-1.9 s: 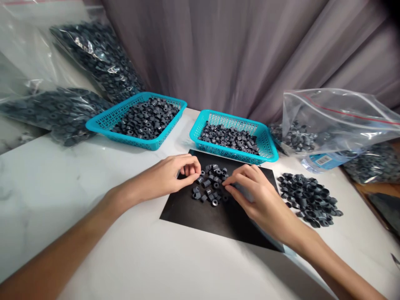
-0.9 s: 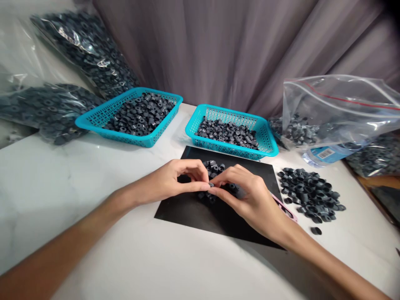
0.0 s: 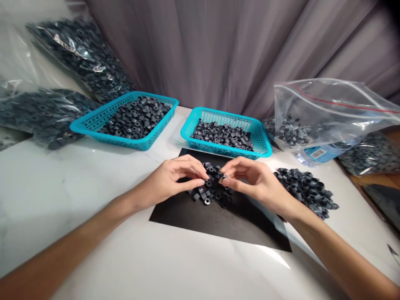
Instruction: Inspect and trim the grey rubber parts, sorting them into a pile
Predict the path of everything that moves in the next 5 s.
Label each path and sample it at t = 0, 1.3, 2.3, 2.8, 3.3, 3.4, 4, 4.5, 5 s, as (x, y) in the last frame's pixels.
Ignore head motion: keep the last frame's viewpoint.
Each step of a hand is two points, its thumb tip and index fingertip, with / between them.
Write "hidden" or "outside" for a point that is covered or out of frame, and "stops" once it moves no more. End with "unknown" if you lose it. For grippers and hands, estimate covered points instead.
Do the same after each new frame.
left hand: (204, 183)/(210, 180) (209, 199)/(216, 183) (206, 179)/(210, 178) (203, 178)/(203, 175) (209, 184)/(211, 180) (209, 187)/(211, 182) (212, 182)/(214, 176) (208, 170)/(208, 175) (208, 170)/(213, 174)
right hand: (226, 182)/(223, 175) (224, 187)/(218, 180) (218, 180)/(211, 175) (215, 181)/(215, 179) (218, 184)/(216, 181) (220, 184)/(217, 180) (221, 178)/(217, 177) (223, 178)/(220, 181) (223, 184)/(216, 176)

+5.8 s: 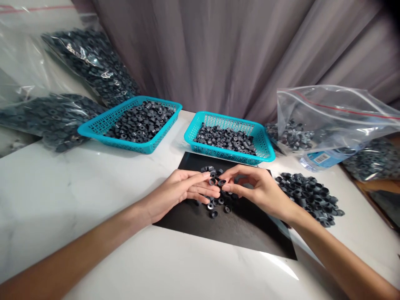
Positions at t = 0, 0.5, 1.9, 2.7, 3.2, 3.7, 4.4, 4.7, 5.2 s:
left hand: (212, 173)/(217, 186) (213, 184)/(219, 188) (210, 183)/(212, 181) (213, 185)/(212, 184) (205, 176)/(205, 174) (202, 172)/(204, 169) (202, 164)/(202, 165) (202, 165)/(204, 165) (213, 174)/(211, 171)
right hand: (224, 188)/(220, 181) (227, 196)/(222, 191) (218, 186)/(213, 176) (220, 190)/(217, 188) (229, 179)/(222, 175) (222, 170)/(221, 172) (225, 173)/(224, 175) (225, 170)/(223, 173) (210, 182)/(213, 173)

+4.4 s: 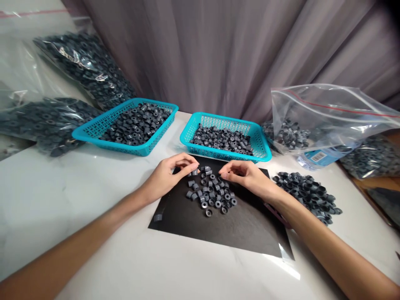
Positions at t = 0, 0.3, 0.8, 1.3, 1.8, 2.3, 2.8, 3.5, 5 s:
left hand: (198, 166)/(198, 167) (198, 167)/(200, 167) (209, 176)/(207, 173) (206, 174)/(203, 170) (203, 170)/(200, 171) (202, 181)/(203, 181) (203, 171)/(202, 170) (213, 189)/(213, 188) (204, 172)/(210, 168)
right hand: (221, 175)/(221, 176) (221, 171)/(219, 175) (206, 184)/(209, 174) (209, 182)/(208, 177) (211, 180)/(211, 182) (225, 176)/(224, 177) (230, 182)/(229, 181) (217, 184)/(219, 189) (212, 173)/(211, 175)

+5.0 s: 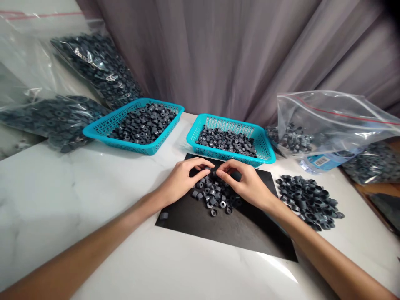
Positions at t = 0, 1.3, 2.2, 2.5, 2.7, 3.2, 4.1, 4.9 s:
left hand: (210, 172)/(216, 168) (216, 184)/(217, 182) (208, 171)/(208, 169) (213, 177)/(211, 179) (211, 171)/(209, 169) (212, 171)/(215, 168) (166, 223)/(168, 213) (213, 183)/(215, 171)
right hand: (217, 173)/(217, 175) (220, 182)/(221, 186) (226, 174)/(228, 179) (231, 178)/(228, 182) (235, 171)/(233, 176) (227, 172)/(224, 173) (235, 177)/(229, 178) (232, 175)/(230, 176)

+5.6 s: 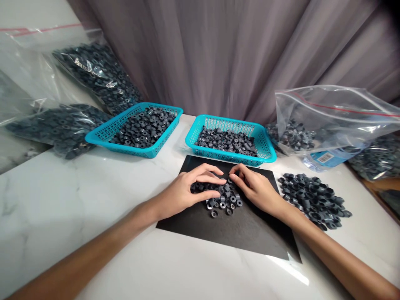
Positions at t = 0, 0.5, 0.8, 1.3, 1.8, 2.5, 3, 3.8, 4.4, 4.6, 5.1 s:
handful of grey rubber rings: (220, 198) (220, 198) (220, 198) (220, 198) (223, 195) (224, 190) (226, 191) (223, 193) (224, 197) (220, 198) (208, 193)
small grey rubber ring: hidden (190, 185) (208, 183) (213, 186) hidden hidden hidden hidden hidden hidden hidden
left hand: (219, 192)/(224, 178) (189, 187)/(190, 184) (206, 187)/(207, 181) (212, 190)/(215, 183) (221, 232)/(221, 171) (229, 198)/(234, 181) (226, 197)/(231, 191) (228, 200)/(222, 189) (221, 197)/(225, 193) (218, 192)/(220, 190) (223, 202)/(228, 203)
right hand: (232, 176)/(230, 176) (233, 176)/(231, 177) (227, 181)/(222, 180) (225, 193)/(225, 194) (243, 188)/(235, 183) (242, 173)/(240, 177) (228, 181)/(226, 185) (233, 186)/(226, 180) (236, 180)/(230, 179) (236, 180)/(229, 183) (235, 178)/(232, 183)

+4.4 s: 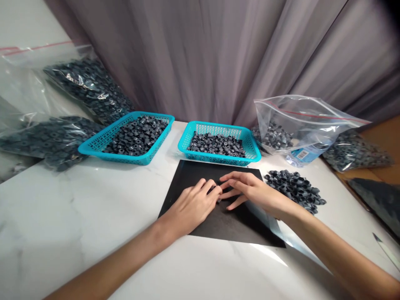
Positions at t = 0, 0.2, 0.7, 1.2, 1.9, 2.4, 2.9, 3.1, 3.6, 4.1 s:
handful of grey rubber rings: (216, 197) (213, 199) (201, 194) (188, 189) (256, 95) (272, 110) (282, 118) (285, 120) (271, 132) (271, 132)
left hand: (214, 198)/(217, 194) (211, 193)/(213, 191) (216, 201)/(221, 203) (202, 172)/(193, 181) (271, 95)/(260, 106) (289, 113)/(288, 113) (303, 117)/(299, 112) (293, 121)/(291, 115) (305, 117)/(288, 106) (278, 112)/(273, 104)
right hand: (226, 181)/(221, 180) (226, 181)/(220, 184) (226, 179)/(223, 184) (219, 193)/(216, 192) (236, 206)/(228, 203) (232, 204)/(226, 198) (232, 204)/(227, 199) (233, 205)/(227, 200) (235, 204)/(228, 198) (237, 205)/(229, 199)

